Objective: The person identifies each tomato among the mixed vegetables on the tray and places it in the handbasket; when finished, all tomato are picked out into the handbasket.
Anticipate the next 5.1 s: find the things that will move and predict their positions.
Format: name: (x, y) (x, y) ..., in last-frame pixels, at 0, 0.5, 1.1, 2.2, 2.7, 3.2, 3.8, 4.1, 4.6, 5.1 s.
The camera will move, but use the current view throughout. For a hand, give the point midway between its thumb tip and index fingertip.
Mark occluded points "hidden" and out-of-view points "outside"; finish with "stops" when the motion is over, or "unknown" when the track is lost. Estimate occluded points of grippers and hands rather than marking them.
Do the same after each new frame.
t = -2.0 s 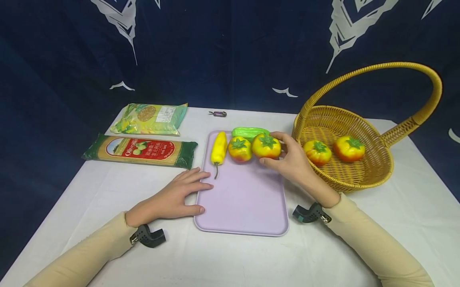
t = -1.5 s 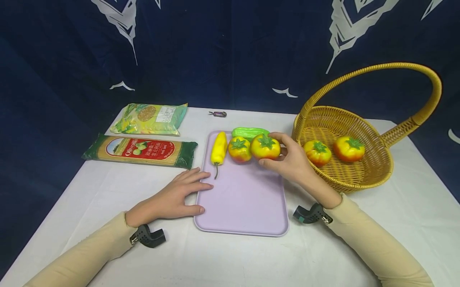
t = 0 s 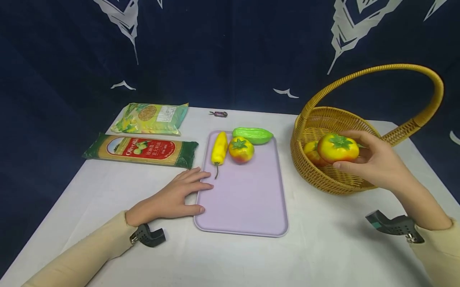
yellow-red tomato: (338, 149) (354, 160) (344, 169) (324, 164) (322, 160) stops
yellow-red tomato: (315, 152) (315, 152) (315, 152) (313, 143) (313, 139) stops
right hand: (343, 149) (357, 162) (348, 169) (328, 166) (326, 162) stops

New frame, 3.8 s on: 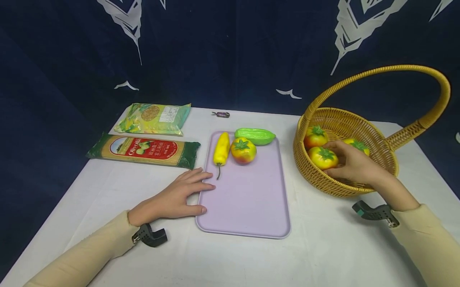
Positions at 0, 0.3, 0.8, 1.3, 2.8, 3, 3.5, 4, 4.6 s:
right hand: (328, 161) (329, 161) (330, 161) (330, 160) (310, 150) (294, 152) (272, 151) (259, 148) (250, 149)

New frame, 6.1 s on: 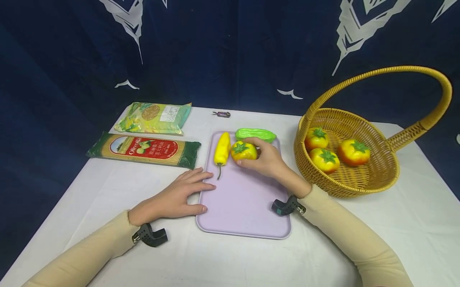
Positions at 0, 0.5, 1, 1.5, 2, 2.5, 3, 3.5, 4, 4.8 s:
yellow-red tomato: (244, 152) (244, 153) (243, 153) (244, 152) (251, 150) (269, 149) (303, 148) (332, 151) (352, 154) (362, 164)
right hand: (246, 151) (247, 152) (247, 152) (248, 151) (255, 147) (274, 146) (307, 146) (338, 147) (357, 151) (365, 159)

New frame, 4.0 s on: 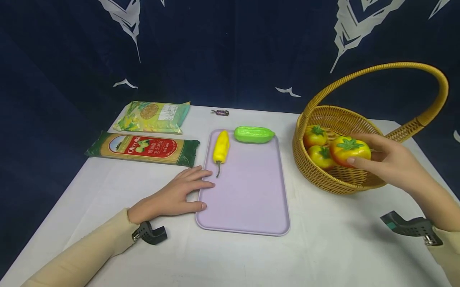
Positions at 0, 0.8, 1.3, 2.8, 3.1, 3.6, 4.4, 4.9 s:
yellow-red tomato: (350, 151) (360, 161) (357, 166) (352, 172) stops
right hand: (355, 148) (362, 157) (361, 162) (357, 170) stops

